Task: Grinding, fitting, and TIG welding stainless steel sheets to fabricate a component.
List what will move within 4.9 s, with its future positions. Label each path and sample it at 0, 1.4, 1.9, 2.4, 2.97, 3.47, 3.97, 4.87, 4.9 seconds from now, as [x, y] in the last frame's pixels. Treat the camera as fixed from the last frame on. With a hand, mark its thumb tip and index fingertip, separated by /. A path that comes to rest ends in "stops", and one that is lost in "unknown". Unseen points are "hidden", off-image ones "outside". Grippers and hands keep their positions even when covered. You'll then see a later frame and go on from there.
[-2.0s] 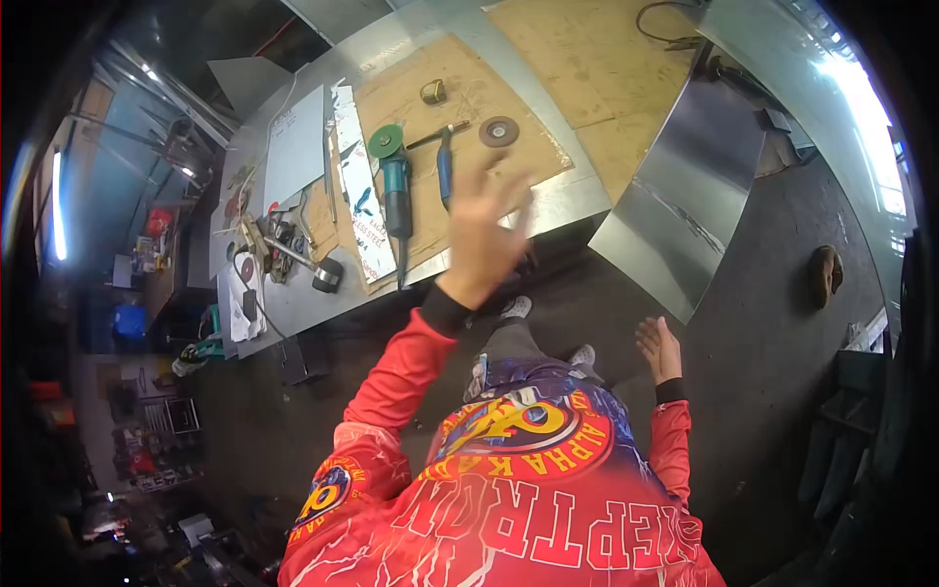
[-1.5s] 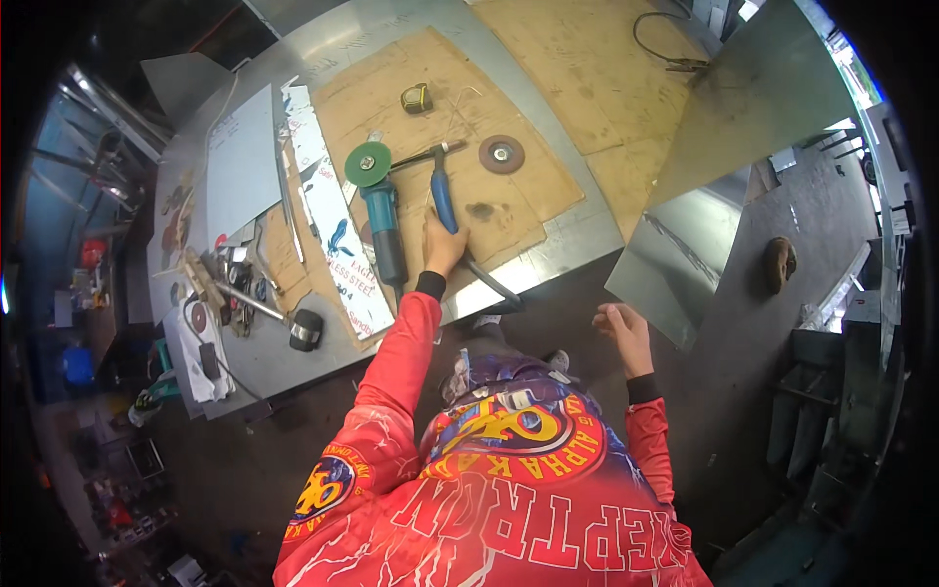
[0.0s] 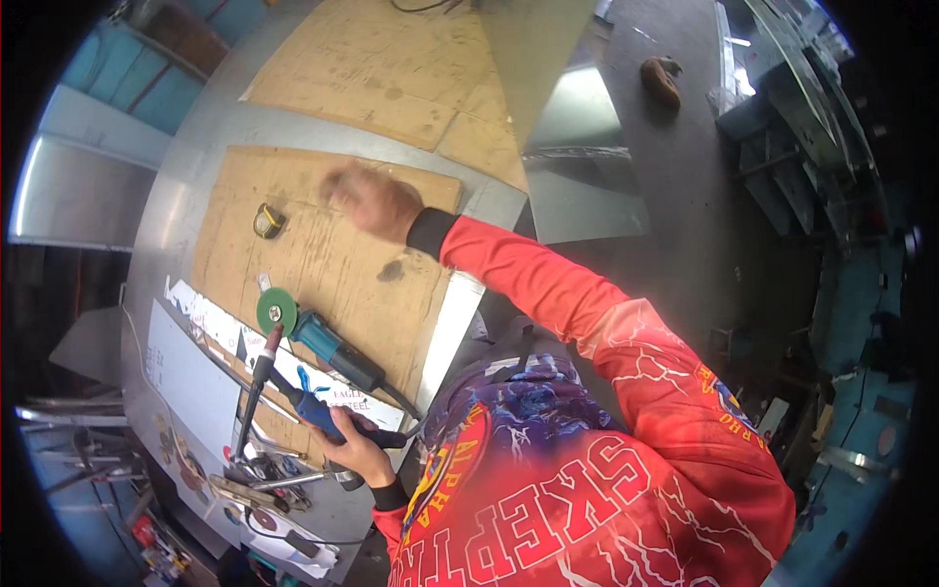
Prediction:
blue-handled TIG welding torch: [305, 405] [365, 296] stops
large bent stainless steel sheet: [565, 103] [559, 69] [582, 59] [546, 25] [553, 11] [543, 24] [531, 14] stops
brown abrasive disc: [339, 188] [414, 205] stops
left hand: [329, 407]/[326, 404] [770, 57]/[809, 41] [821, 75]/[816, 58] unknown
right hand: [330, 190]/[329, 177] [613, 213]/[601, 224] [638, 195]/[627, 202] [622, 152]/[617, 168] [648, 122]/[644, 138] [634, 122]/[628, 138] [634, 127]/[621, 146] [628, 118]/[613, 133] [630, 120]/[614, 135]

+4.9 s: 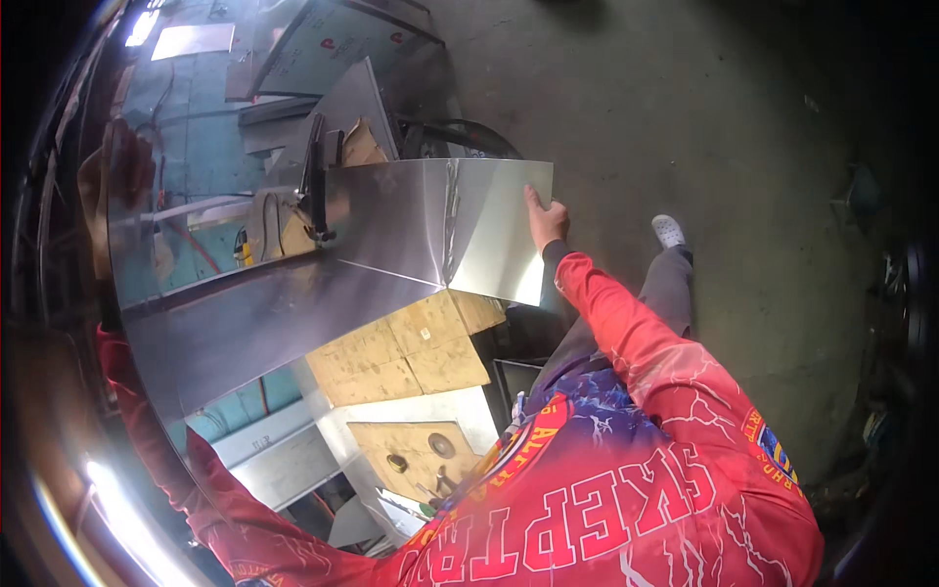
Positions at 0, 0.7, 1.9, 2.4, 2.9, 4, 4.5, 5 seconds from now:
large bent stainless steel sheet: [345, 264] [357, 276] [394, 280] [396, 293] [444, 297] [359, 144] [367, 282] [370, 292]
left hand: [117, 144]/[140, 161] [101, 221]/[121, 181] [374, 580]/outside unknown
right hand: [528, 185]/[539, 201] [538, 173]/[535, 205] [544, 289]/[545, 298] [536, 333]/[538, 332] [544, 330]/[551, 328] [441, 287]/[430, 283] [403, 316]/[384, 301] [406, 313]/[390, 299]

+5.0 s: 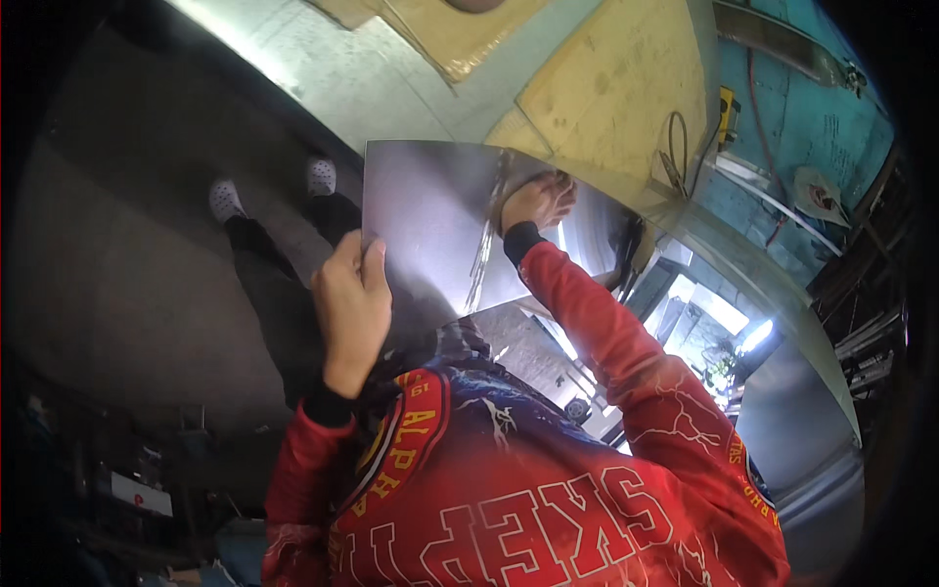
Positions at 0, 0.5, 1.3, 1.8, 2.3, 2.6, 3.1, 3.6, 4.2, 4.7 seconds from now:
large bent stainless steel sheet: [594, 235] [605, 227] [593, 240] [573, 231] [573, 235] [573, 235] [569, 250] [561, 266] [561, 263] [574, 270]
left hand: [378, 236]/[369, 261] [395, 190]/[390, 209] [384, 199]/[371, 221] [140, 291]/[157, 285] [98, 179]/[108, 168] [185, 25]/[202, 21] outside outside outside outside/[226, 6]
right hand: [549, 175]/[568, 177] [550, 148]/[571, 172] [529, 183]/[552, 176] [437, 193]/[483, 166] [303, 282]/[290, 290] [362, 264]/[333, 237] [368, 269]/[355, 253] [371, 256]/[357, 244] [439, 206]/[479, 232] [420, 277]/[453, 300]

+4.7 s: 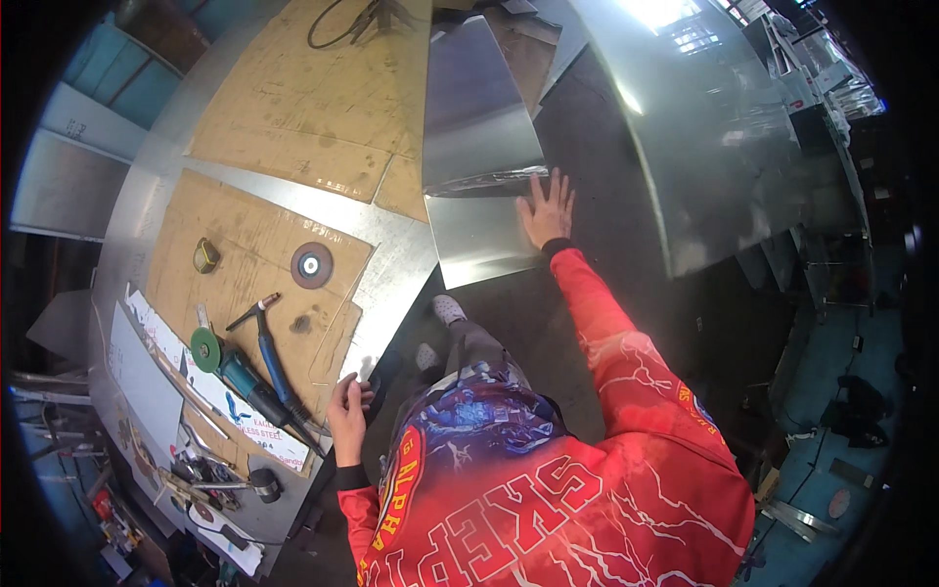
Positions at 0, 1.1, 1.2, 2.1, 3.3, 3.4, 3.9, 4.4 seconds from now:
teal angle grinder with green disc: [241, 379] [241, 379] [241, 379] [242, 364] [566, 387] [550, 362] [439, 190] [401, 193]
large bent stainless steel sheet: [472, 103] [500, 137] stops
left hand: [351, 383]/[355, 375] [350, 386]/[353, 377] [347, 390]/[349, 381] [262, 362]/[224, 368] [573, 409]/[536, 368] [557, 383]/[522, 349] [448, 217]/[410, 185] [412, 215]/[368, 186]
right hand: [520, 202]/[535, 176] [461, 259]/[448, 225] [463, 226]/[461, 190] [474, 343]/[464, 330] [571, 364]/[567, 309] [591, 339]/[582, 299] [656, 330]/[651, 328] [612, 301]/[608, 305]

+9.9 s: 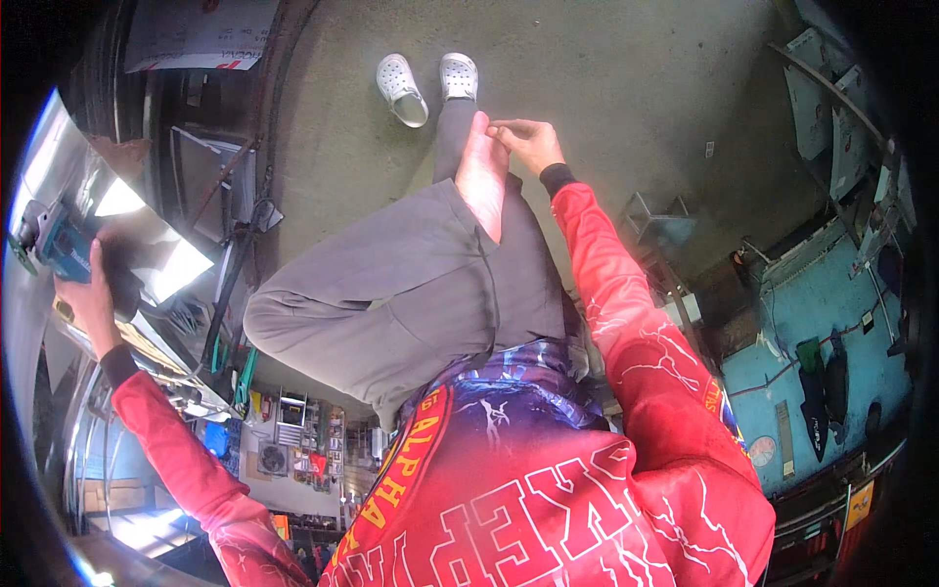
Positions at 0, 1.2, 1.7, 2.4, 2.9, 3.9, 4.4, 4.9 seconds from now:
teal angle grinder with green disc: [68, 248] [71, 242] [71, 249] [75, 240] [75, 237] [88, 216] [88, 210] [89, 207]
left hand: [93, 240]/[66, 255] [96, 237]/[65, 254] [97, 241]/[62, 264] [101, 234]/[63, 259] [100, 227]/[62, 256] [115, 211]/[70, 244] [118, 211]/[70, 240] [118, 207]/[71, 234]
right hand: [499, 132]/[494, 125] [496, 109]/[484, 120] [482, 104]/[470, 105] [501, 99]/[477, 101] [499, 114]/[489, 105] [502, 96]/[511, 96] [504, 83]/[496, 99] [509, 107]/[505, 96]

